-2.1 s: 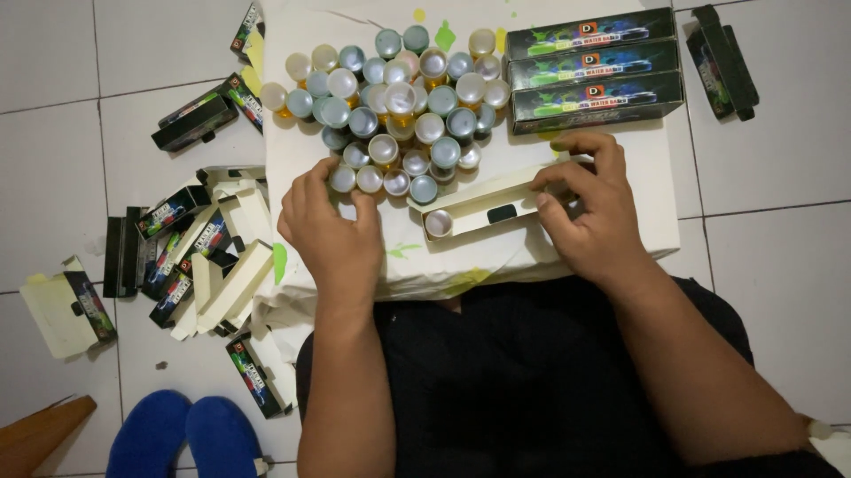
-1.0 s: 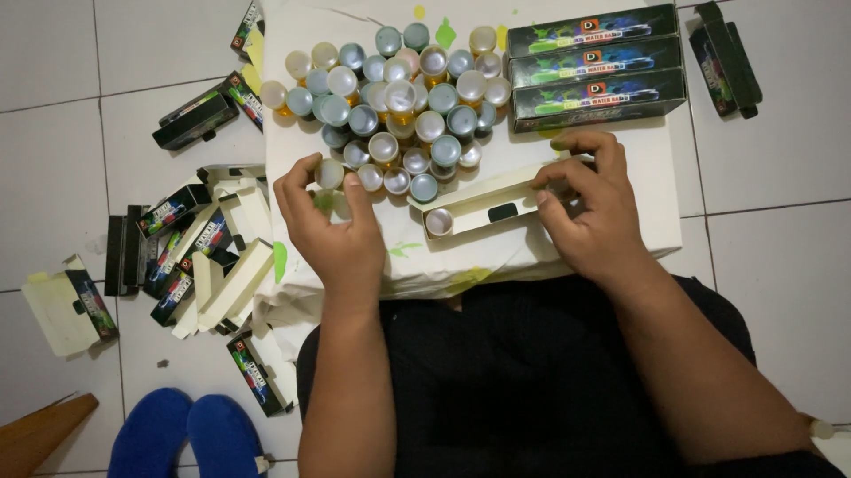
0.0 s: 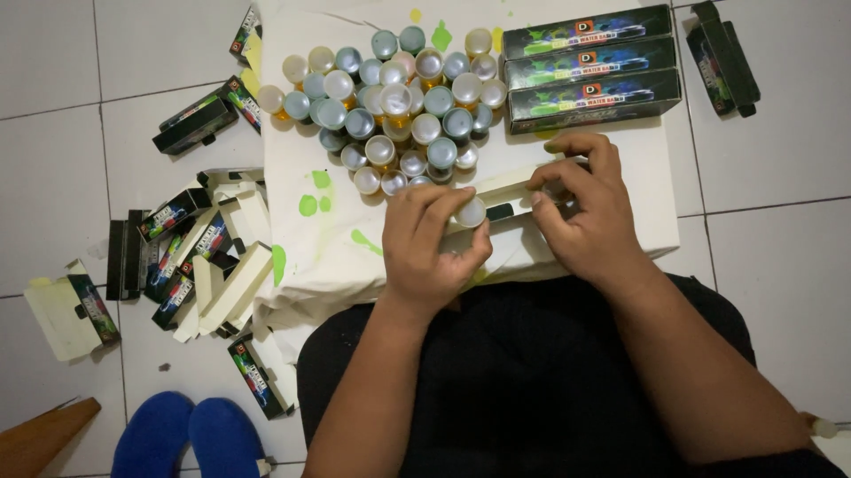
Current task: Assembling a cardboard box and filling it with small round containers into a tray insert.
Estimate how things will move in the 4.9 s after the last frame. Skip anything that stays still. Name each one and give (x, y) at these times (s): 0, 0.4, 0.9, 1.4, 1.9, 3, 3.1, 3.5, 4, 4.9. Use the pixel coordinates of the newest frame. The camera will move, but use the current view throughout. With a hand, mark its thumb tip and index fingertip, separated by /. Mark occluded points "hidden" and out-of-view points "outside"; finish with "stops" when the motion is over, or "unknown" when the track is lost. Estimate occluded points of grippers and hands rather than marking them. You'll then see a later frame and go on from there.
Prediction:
left hand: (486, 213)/(472, 188) (479, 214)/(473, 188) (486, 214)/(477, 186) (491, 212)/(483, 186) (491, 213)/(484, 184) (492, 211)/(483, 188) (493, 212)/(483, 192) (485, 211)/(483, 203) (484, 212)/(490, 201) (468, 208)/(478, 204)

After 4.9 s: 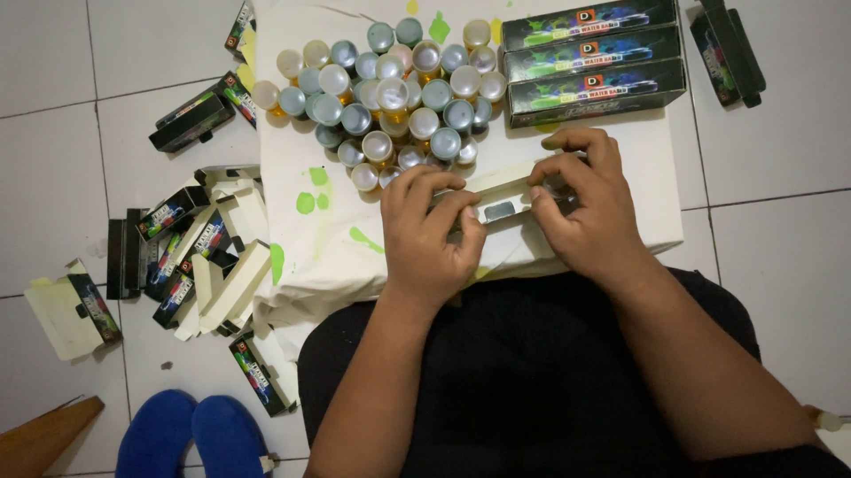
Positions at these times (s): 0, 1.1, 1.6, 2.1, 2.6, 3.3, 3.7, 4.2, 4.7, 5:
left hand: (468, 205)/(477, 201) (508, 216)/(490, 207) (494, 218)/(492, 213) (515, 229)/(491, 224) (506, 222)/(492, 214) (502, 218)/(492, 221) (493, 219)/(487, 220) (492, 217)/(490, 221) (502, 214)/(490, 218) (502, 211)/(492, 217)
right hand: (534, 193)/(534, 188) (532, 195)/(531, 189) (532, 193)/(530, 190) (532, 194)/(530, 190) (532, 194)/(530, 190) (517, 221)/(519, 212) (516, 219)/(520, 214) (511, 218)/(515, 214) stops

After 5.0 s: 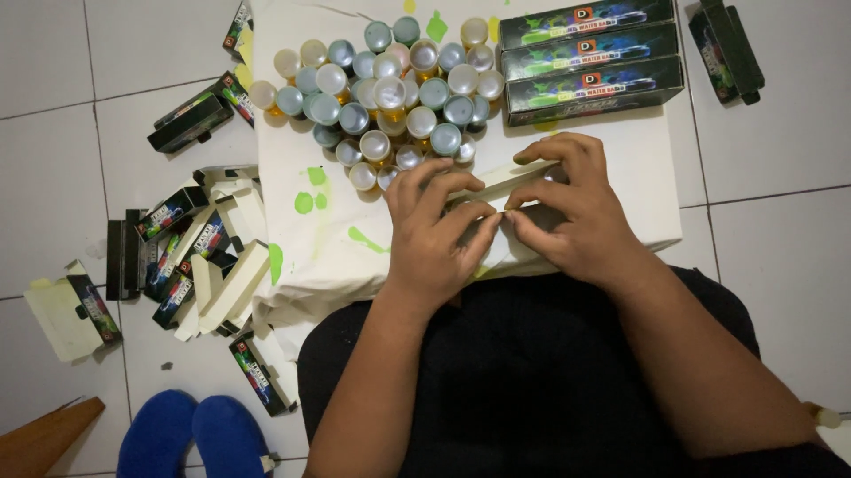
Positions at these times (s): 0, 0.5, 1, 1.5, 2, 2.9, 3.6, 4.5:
left hand: (500, 210)/(489, 216) (501, 213)/(490, 214) (494, 217)/(487, 218) (487, 216)/(483, 215) (489, 215)/(487, 213) (495, 214)/(491, 213) (495, 212)/(490, 214) (475, 206)/(468, 182)

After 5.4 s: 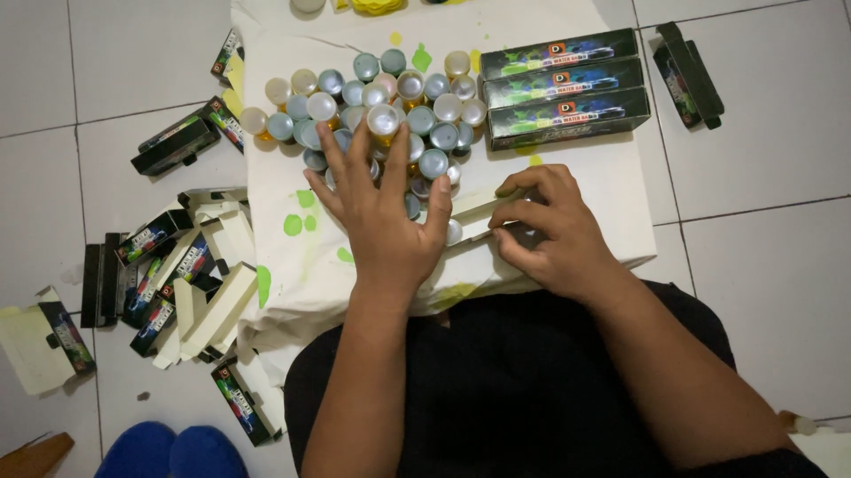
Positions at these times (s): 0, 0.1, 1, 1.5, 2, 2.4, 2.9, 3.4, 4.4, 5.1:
small yellow paint pot with pearly lid: (383, 121) (381, 121) (496, 221) (498, 225) (500, 226) (509, 224) (513, 223) (514, 210) (494, 215) (502, 211)
left hand: (447, 179)/(408, 126) (443, 180)/(409, 127) (506, 260)/(518, 236) (505, 261)/(516, 242) (502, 251)/(517, 243) (512, 249)/(519, 245) (513, 247)/(516, 249) (491, 237)/(494, 213) (488, 233)/(480, 220) (492, 234)/(486, 217)
right hand: (499, 238)/(495, 228) (499, 238)/(495, 229) (527, 223)/(518, 206) (523, 238)/(513, 190) (530, 218)/(530, 179) (514, 251)/(515, 196) (503, 240)/(510, 202) (505, 217)/(517, 188) (484, 227)/(492, 201) (533, 197)/(522, 181)

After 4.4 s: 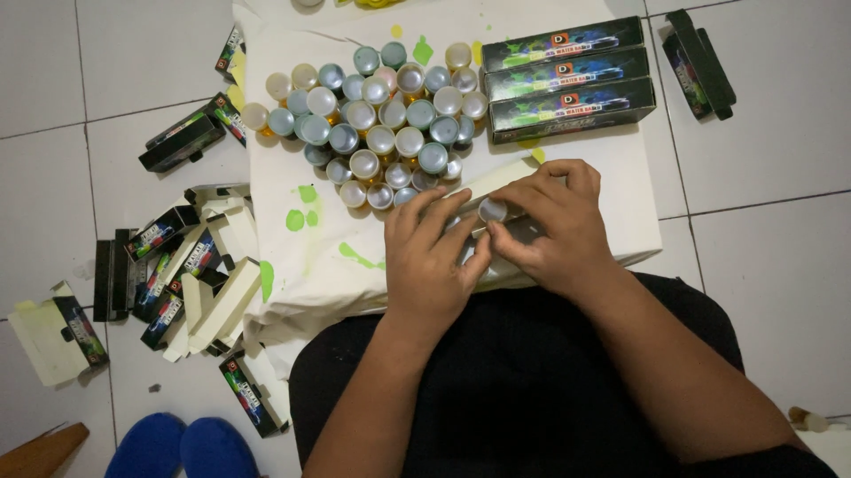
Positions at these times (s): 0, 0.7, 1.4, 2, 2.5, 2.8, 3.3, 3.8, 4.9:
small yellow paint pot with pearly lid: (493, 210) (501, 205) (506, 206) (509, 207) (507, 210) (507, 209) (513, 207) (512, 208) hidden
left hand: (487, 228)/(479, 215) (491, 228)/(485, 212) (492, 233)/(491, 214) (492, 230)/(492, 213) (495, 227)/(487, 217) (493, 230)/(486, 203) (485, 229)/(474, 197) (485, 229)/(476, 202) (480, 237)/(473, 236)
right hand: (484, 221)/(491, 195) (533, 192)/(522, 175) (522, 197)/(515, 184) (498, 211)/(502, 200) (509, 230)/(486, 198) (506, 231)/(491, 201) (500, 230)/(490, 194) (497, 224)/(491, 202) (499, 230)/(504, 227)

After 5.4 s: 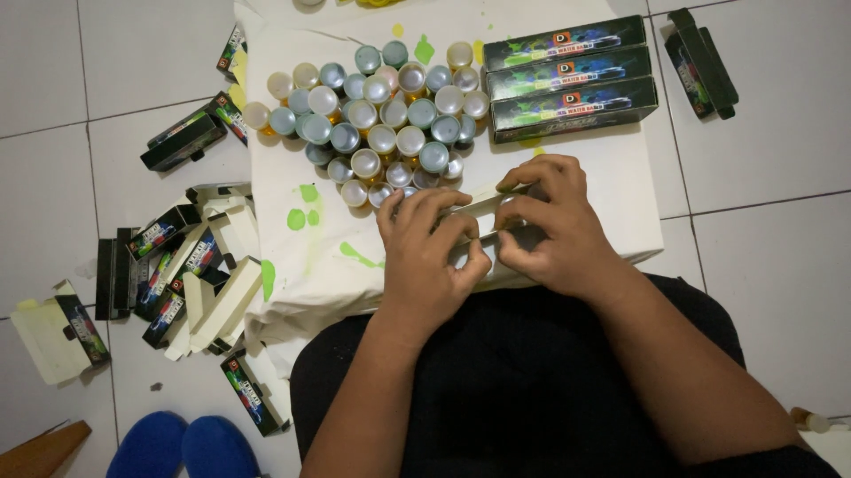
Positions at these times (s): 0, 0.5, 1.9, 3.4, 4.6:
small yellow paint pot with pearly lid: (366, 163) (366, 163) (366, 163) (364, 160) (479, 202)
left hand: (478, 239)/(474, 238) (482, 239)/(478, 236) (481, 237)/(476, 237) (402, 194)/(392, 164) (488, 228)/(501, 220)
right hand: (497, 233)/(502, 230) (493, 236)/(493, 234) (498, 234)/(499, 233) (523, 217)/(518, 187) (506, 228)/(506, 192)

